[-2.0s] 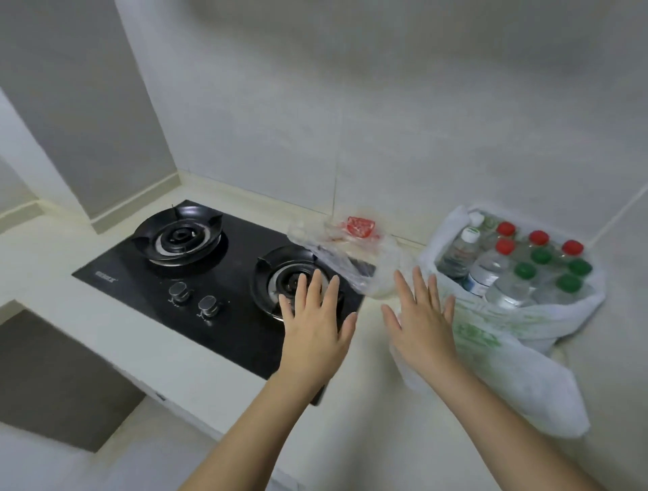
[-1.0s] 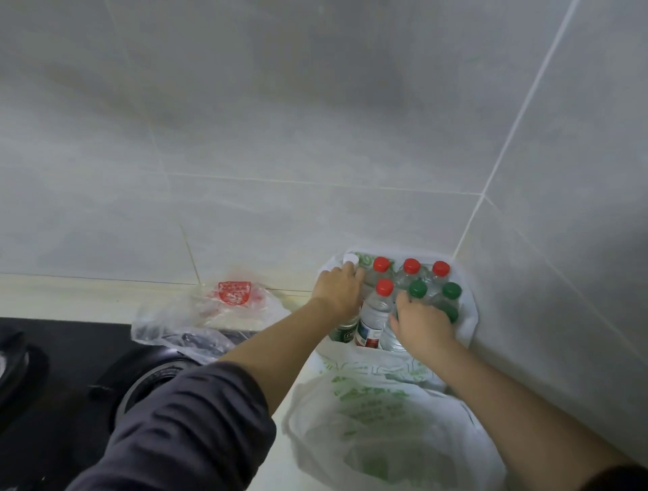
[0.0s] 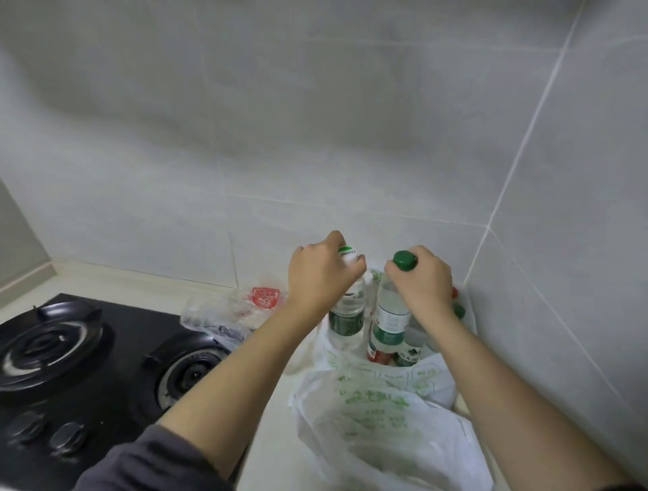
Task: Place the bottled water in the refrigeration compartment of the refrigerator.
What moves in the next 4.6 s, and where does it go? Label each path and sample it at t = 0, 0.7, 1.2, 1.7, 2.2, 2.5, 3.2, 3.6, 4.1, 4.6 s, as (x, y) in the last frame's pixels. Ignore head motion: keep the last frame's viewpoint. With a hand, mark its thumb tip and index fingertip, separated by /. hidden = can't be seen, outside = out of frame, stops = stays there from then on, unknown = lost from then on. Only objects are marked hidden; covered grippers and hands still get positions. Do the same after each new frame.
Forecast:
white-capped water bottle with dark green label: (347, 307) (166, 442) outside outside outside outside outside outside outside outside
green-capped water bottle with white and green label: (393, 307) (244, 401) (220, 487) outside (226, 487) (231, 474) (259, 450) (263, 449) (216, 442) outside
left hand: (358, 255)/(340, 255) (175, 338)/(144, 351) (93, 479)/outside outside outside outside outside outside outside outside
right hand: (391, 263)/(398, 267) (237, 325)/(254, 330) (214, 413)/(226, 410) (230, 430)/(241, 427) (233, 441)/(251, 433) (233, 462)/(254, 422) (240, 489)/(259, 467) outside/(261, 466) outside/(227, 459) outside

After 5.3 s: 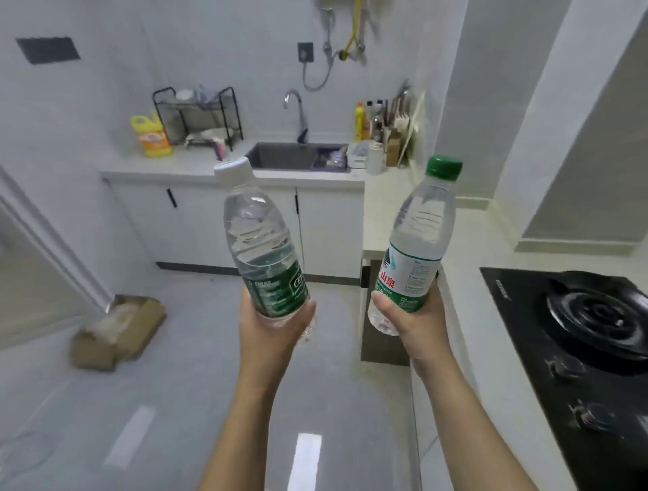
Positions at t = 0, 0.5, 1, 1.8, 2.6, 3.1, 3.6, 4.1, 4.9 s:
white-capped water bottle with dark green label: (265, 251) (21, 309) hidden hidden hidden hidden hidden hidden outside
green-capped water bottle with white and green label: (415, 246) (230, 220) outside hidden hidden outside outside outside outside
left hand: (314, 305)/(284, 278) (143, 334)/(58, 321) outside unknown
right hand: (371, 295)/(391, 272) (214, 288)/(221, 258) (3, 417)/(4, 345) unknown

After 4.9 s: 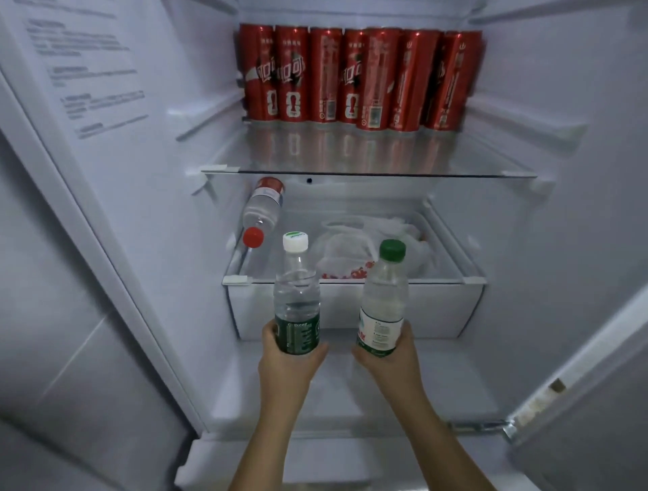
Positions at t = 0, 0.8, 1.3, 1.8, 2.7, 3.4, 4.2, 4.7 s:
white-capped water bottle with dark green label: (297, 302) (305, 317) (281, 330) (276, 330) (265, 327) (274, 332) (371, 263) (394, 253)
green-capped water bottle with white and green label: (383, 304) (379, 314) (383, 320) (371, 243) (295, 204) (288, 213) stops
left hand: (326, 347)/(290, 321) (312, 292)/(266, 266) (289, 260)/(282, 262) (283, 259)/(277, 263) (259, 260)/(250, 256) (297, 317)/(276, 287) (374, 309)/(359, 253) (383, 270)/(396, 220)
right hand: (354, 353)/(379, 326) (383, 291)/(415, 257) (377, 258)/(389, 268) (419, 184)/(428, 209) (295, 223)/(307, 198) (275, 224)/(282, 244) (396, 218)/(415, 254) (420, 255)/(416, 239)

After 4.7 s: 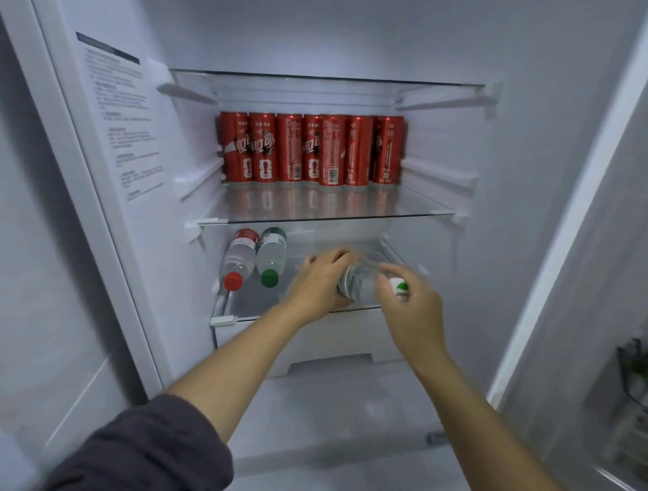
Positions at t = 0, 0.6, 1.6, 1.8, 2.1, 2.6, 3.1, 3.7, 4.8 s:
white-capped water bottle with dark green label: (361, 282) (306, 257) (301, 256) (321, 256) (321, 256) (321, 256) hidden hidden hidden
green-capped water bottle with white and green label: (271, 255) (274, 247) (274, 254) (289, 254) (289, 254) (289, 254) hidden hidden hidden
left hand: (354, 297)/(359, 254) (295, 277)/(278, 242) (284, 285)/(267, 243) (294, 292)/(273, 251) (327, 329)/(307, 282) (399, 445)/(385, 378) outside unknown
right hand: (380, 276)/(375, 264) (301, 268)/(303, 256) (291, 260)/(309, 237) (306, 274)/(322, 247) (343, 321)/(357, 283) (432, 456)/(446, 401) outside unknown

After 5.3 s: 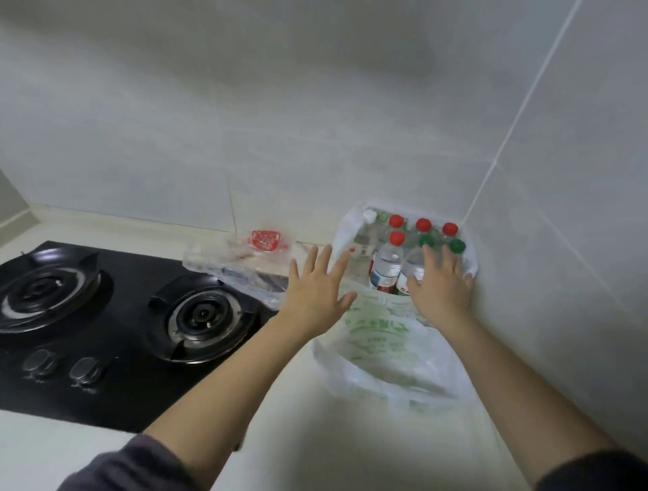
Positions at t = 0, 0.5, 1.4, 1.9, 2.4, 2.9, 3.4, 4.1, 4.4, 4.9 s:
red-capped water bottle with white and red label: (387, 264) (387, 273) (349, 212) (176, 384) (173, 461) (166, 448) (179, 447) (60, 415) outside hidden
green-capped water bottle with white and green label: (428, 289) (437, 278) (409, 223) (250, 353) (243, 405) (242, 394) (261, 379) (191, 334) outside hidden
left hand: (354, 288)/(344, 247) (404, 246)/(393, 230) (353, 161)/(339, 158) (171, 330)/(152, 332) (163, 419)/(141, 430) (196, 440)/(141, 421) (210, 455)/(174, 445) (136, 425)/(85, 416) outside unknown
right hand: (411, 274)/(429, 245) (439, 256)/(449, 251) (403, 178)/(421, 189) (252, 293)/(278, 299) (245, 350)/(267, 354) (238, 382)/(253, 346) (255, 416)/(268, 386) (196, 394)/(207, 346) (54, 458)/(63, 382) unknown

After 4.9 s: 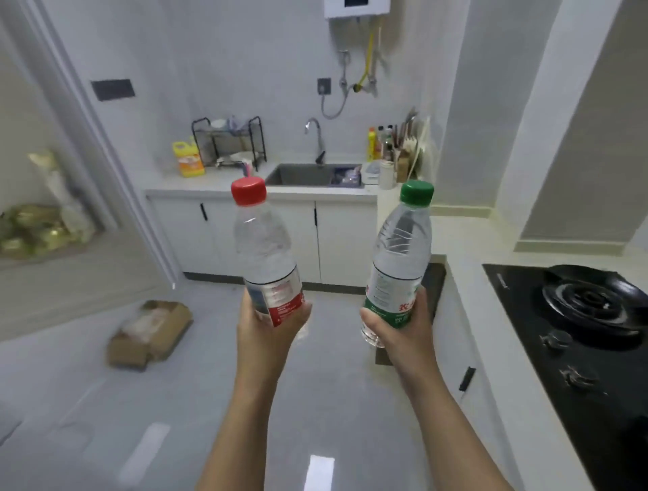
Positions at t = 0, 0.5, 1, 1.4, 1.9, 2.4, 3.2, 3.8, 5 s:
red-capped water bottle with white and red label: (269, 258) outside outside outside outside outside outside outside outside
green-capped water bottle with white and green label: (397, 265) (159, 259) outside outside outside outside outside outside outside
left hand: (309, 308)/(283, 286) (50, 355)/outside outside outside outside outside outside outside outside
right hand: (360, 314)/(389, 281) (139, 329)/(159, 285) outside outside outside outside outside outside outside

